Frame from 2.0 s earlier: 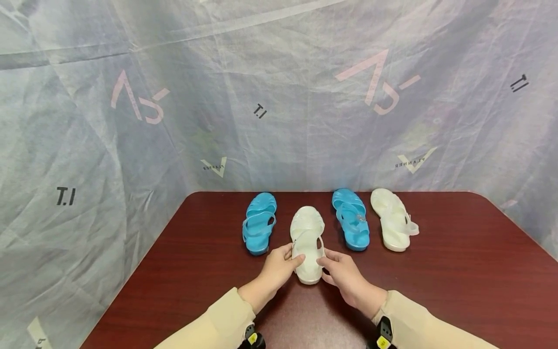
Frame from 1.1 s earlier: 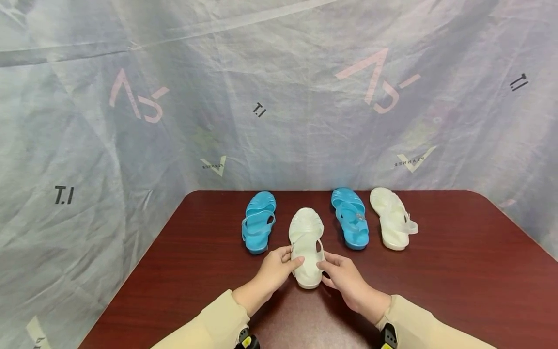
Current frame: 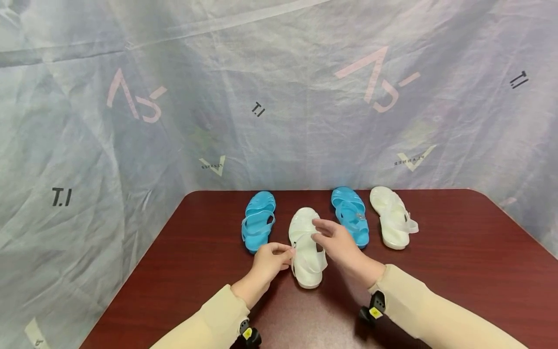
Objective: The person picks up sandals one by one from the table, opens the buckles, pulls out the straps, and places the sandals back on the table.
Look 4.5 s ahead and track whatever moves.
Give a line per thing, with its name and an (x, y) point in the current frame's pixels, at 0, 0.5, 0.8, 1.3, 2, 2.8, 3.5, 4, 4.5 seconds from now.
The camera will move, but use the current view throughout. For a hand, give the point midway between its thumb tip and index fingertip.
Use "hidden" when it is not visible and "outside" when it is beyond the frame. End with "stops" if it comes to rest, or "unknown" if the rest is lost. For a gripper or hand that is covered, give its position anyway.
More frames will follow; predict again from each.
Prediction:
right hand: (314, 228) (295, 232) (295, 245) (296, 250) stops

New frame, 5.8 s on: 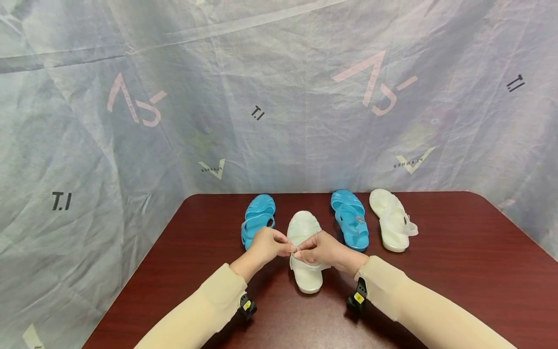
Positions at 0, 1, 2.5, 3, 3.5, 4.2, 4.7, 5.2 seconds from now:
right hand: (295, 256) (296, 256) (296, 250) (296, 251) (298, 253) (300, 250) (302, 251) (305, 248)

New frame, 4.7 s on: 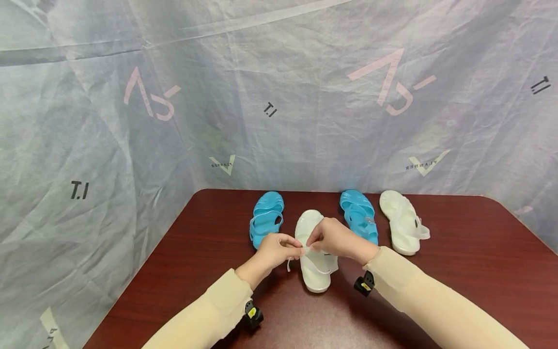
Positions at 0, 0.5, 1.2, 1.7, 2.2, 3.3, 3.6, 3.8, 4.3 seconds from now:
right hand: (311, 249) (313, 246) (308, 245) (306, 249) (307, 251) (318, 251) (322, 252) (324, 252) (331, 249)

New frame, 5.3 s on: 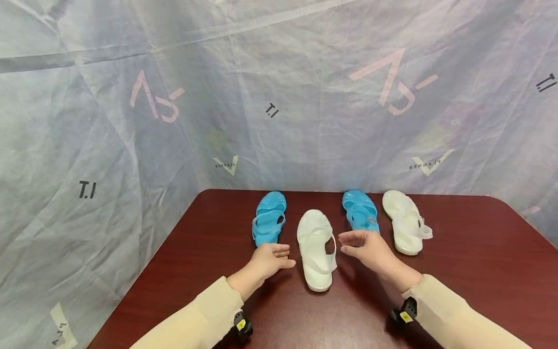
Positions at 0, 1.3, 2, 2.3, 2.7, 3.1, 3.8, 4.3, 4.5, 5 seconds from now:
white plastic sandal: (316, 249) (316, 249) (315, 247) (315, 245) (315, 244) (315, 242) (314, 238) (314, 236) (315, 234) (314, 231)
left hand: (293, 256) (307, 267) (308, 262) (307, 260) (307, 260) (306, 256) (307, 252) (307, 249) (307, 248) (307, 244)
right hand: (340, 245) (327, 268) (326, 263) (325, 262) (325, 262) (324, 259) (324, 255) (324, 252) (324, 250) (323, 247)

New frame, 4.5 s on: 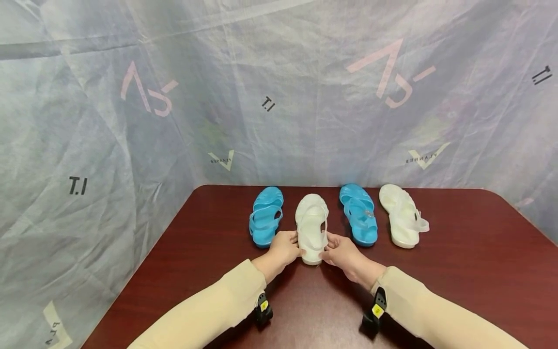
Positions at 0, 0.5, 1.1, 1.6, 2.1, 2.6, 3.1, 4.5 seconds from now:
white plastic sandal: (312, 229) (312, 226) (312, 221) (312, 219) (314, 215) stops
left hand: (305, 242) (304, 238) (304, 235) (305, 230) (306, 227) (306, 224) (305, 223) (294, 211)
right hand: (321, 244) (320, 241) (321, 237) (321, 232) (323, 230) (324, 227) (323, 226) (327, 205)

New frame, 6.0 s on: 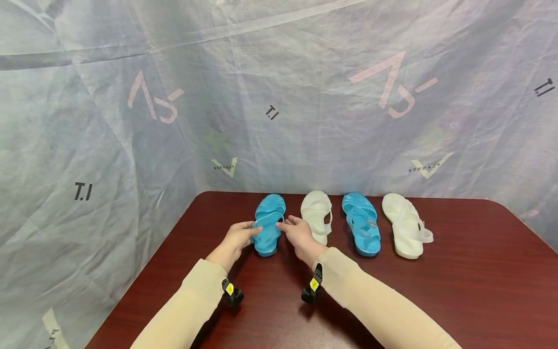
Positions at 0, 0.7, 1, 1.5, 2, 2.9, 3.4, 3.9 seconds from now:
blue plastic sandal: (269, 224) (270, 227) (270, 228) (271, 230) (272, 235) (272, 243) (273, 247) (272, 250)
left hand: (258, 225) (262, 230) (262, 232) (263, 235) (263, 239) (264, 249) (263, 252) (263, 255)
right hand: (285, 220) (280, 231) (281, 233) (282, 236) (283, 240) (284, 250) (283, 254) (283, 258)

